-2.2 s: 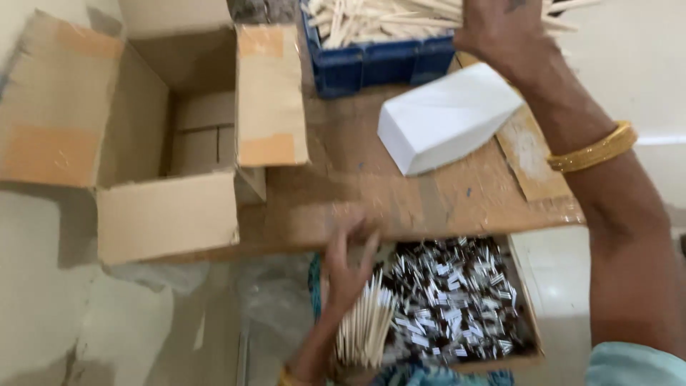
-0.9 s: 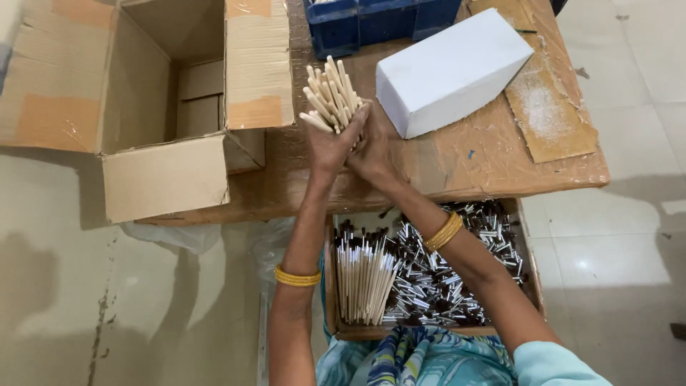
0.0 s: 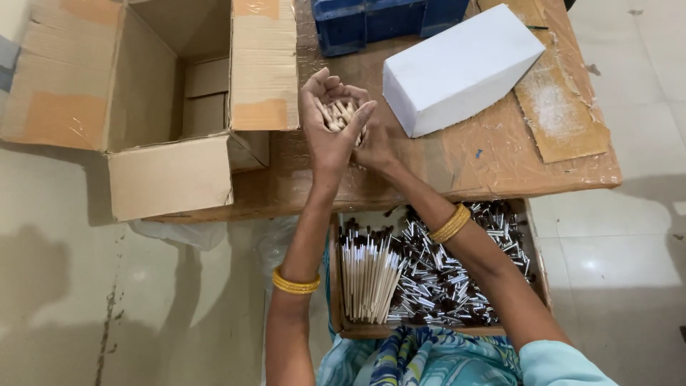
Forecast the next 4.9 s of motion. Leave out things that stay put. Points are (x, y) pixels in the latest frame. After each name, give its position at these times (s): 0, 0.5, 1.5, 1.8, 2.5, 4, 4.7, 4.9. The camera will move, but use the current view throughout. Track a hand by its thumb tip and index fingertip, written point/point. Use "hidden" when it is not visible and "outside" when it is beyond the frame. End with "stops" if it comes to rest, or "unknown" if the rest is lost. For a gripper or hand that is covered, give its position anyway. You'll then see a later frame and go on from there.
bundle of wooden sticks: (341, 116) (350, 125) (393, 295) (406, 311) (397, 278) (389, 276) stops
left hand: (373, 107)/(326, 74) (383, 138)/(350, 104) (405, 295)/(407, 275) (421, 321)/(421, 302) (408, 282)/(409, 272) (402, 278)/(397, 263) (399, 275)/(397, 266) (400, 273)/(393, 262)
right hand: (327, 143)/(338, 95) (337, 140)/(346, 107) (414, 331)/(407, 322) (433, 313)/(424, 305) (420, 315)/(411, 292) (428, 309)/(404, 285) (420, 298)/(404, 286) (420, 294)/(411, 285)

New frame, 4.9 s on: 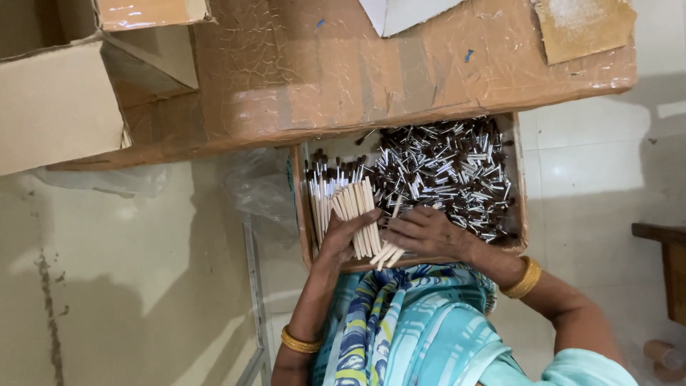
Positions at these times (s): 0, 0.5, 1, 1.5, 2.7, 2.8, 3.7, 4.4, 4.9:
left hand: (377, 213)/(370, 200) (369, 230)/(363, 208) (377, 230)/(368, 207) (373, 225)/(369, 211) (372, 219)/(369, 206) (374, 221)/(369, 205) (369, 223)/(369, 213) (371, 221)/(369, 208) (369, 215)/(366, 206)
right hand: (398, 235)/(389, 227) (390, 210)/(388, 213) (376, 218)/(373, 205) (392, 247)/(377, 229) (395, 229)/(389, 220) (393, 217)/(398, 205) (406, 257)/(377, 238) (401, 239)/(378, 229) (391, 245)/(377, 222)

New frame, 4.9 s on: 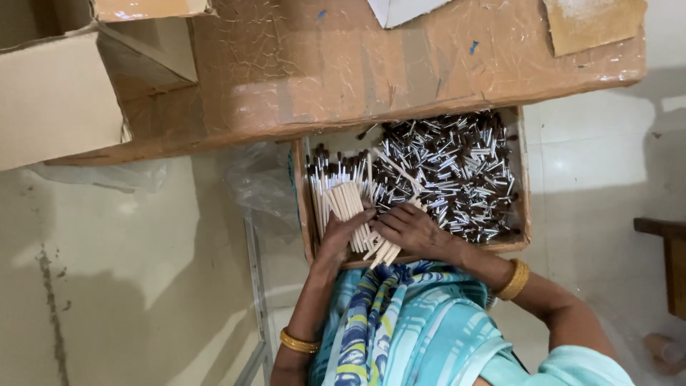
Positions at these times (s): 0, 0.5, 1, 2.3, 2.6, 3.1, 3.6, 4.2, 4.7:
bundle of wooden sticks: (356, 217) (334, 220) (368, 168) (407, 181) (411, 177) (421, 176) (415, 210) (383, 215) (368, 220)
left hand: (369, 217)/(367, 207) (350, 221)/(349, 215) (365, 194)/(356, 178) (372, 202)/(369, 192) (382, 208)/(378, 196) (375, 204)/(366, 190) (369, 223)/(369, 209) (383, 227)/(379, 210) (375, 222)/(370, 206)
right hand: (391, 247)/(377, 224) (404, 166)/(408, 152) (383, 157)/(381, 152) (404, 204)/(397, 197) (396, 189)/(395, 183) (406, 179)/(405, 180) (405, 206)/(402, 199) (387, 213)/(393, 211) (394, 241)/(381, 224)

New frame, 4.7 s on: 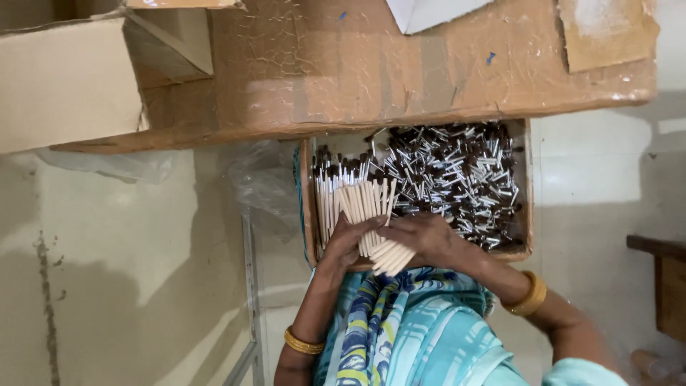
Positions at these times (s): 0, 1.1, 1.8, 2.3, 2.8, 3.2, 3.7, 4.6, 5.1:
bundle of wooden sticks: (374, 219) (379, 225) (380, 225) (377, 233) (384, 238) (385, 219) (383, 231) (387, 218) (399, 219)
left hand: (381, 221)/(376, 205) (378, 236)/(386, 213) (383, 235)/(385, 207) (375, 235)/(374, 226) (379, 235)/(385, 209) (383, 231)/(382, 215) (374, 238)/(384, 203) (382, 237)/(383, 212) (379, 241)/(382, 200)
right hand: (401, 241)/(388, 223) (402, 233)/(396, 223) (394, 232)/(396, 216) (397, 245)/(391, 228) (401, 246)/(393, 236) (395, 222)/(397, 208) (405, 243)/(387, 228) (383, 225)/(384, 211) (392, 222)/(391, 210)

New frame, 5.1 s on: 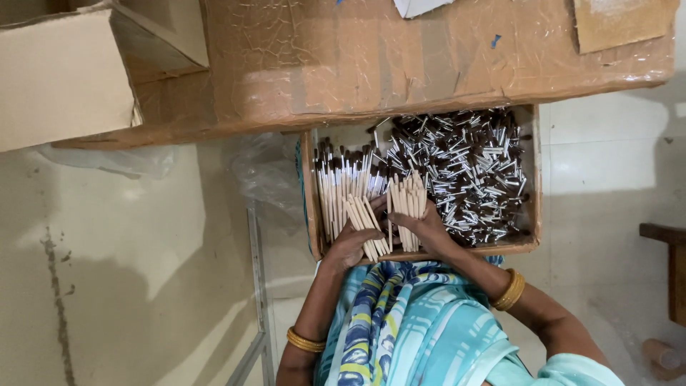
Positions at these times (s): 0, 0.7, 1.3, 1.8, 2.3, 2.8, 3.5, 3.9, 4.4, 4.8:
bundle of wooden sticks: (400, 214) (407, 215) (399, 243) (405, 201) (390, 247) (401, 229) (399, 244) (409, 241) (392, 247) (446, 145)
left hand: (381, 236)/(383, 195) (378, 232)/(386, 201) (382, 226)/(392, 199) (380, 222)/(387, 201) (378, 233)/(395, 203) (379, 220)/(395, 200) (381, 227)/(396, 191) (387, 221)/(399, 192) (396, 186)/(415, 169) (379, 113)/(406, 73)
right hand: (393, 217)/(392, 205) (406, 233)/(406, 215) (406, 234)/(396, 222) (390, 215)/(390, 200) (395, 243)/(382, 228) (388, 231)/(397, 211) (395, 239)/(389, 223) (397, 228)/(392, 213) (394, 240)/(387, 213) (411, 132)/(426, 97)

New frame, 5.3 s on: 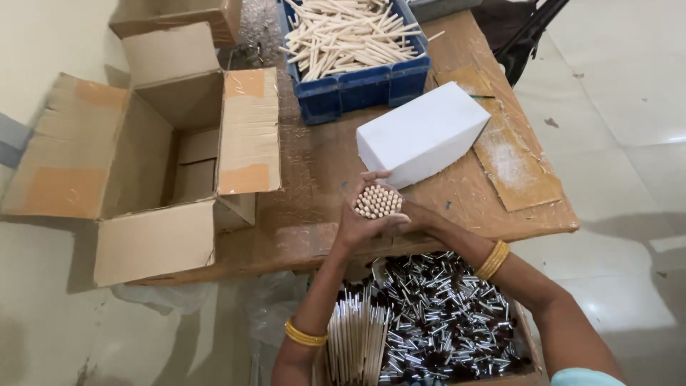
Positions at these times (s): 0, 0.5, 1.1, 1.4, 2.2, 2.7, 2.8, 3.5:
bundle of wooden sticks: (378, 203) (387, 213) (431, 257) (443, 212) (464, 181) (431, 105) stops
white cardboard box cover: (422, 135) (422, 135) (422, 135) (427, 132) (395, 71) (311, 59) (306, 59) (319, 59)
left hand: (408, 227)/(383, 170) (411, 221)/(384, 177) (421, 232)/(423, 202) (402, 182)/(354, 125) (358, 143)/(334, 116) (283, 147)/(291, 137) (277, 148)/(288, 135) (284, 145)/(292, 133)
right hand: (384, 235)/(369, 184) (376, 234)/(370, 191) (419, 322)/(412, 312) (418, 209)/(426, 205) (448, 175)/(456, 174) (413, 92)/(427, 93) (405, 94)/(420, 94) (403, 97)/(416, 98)

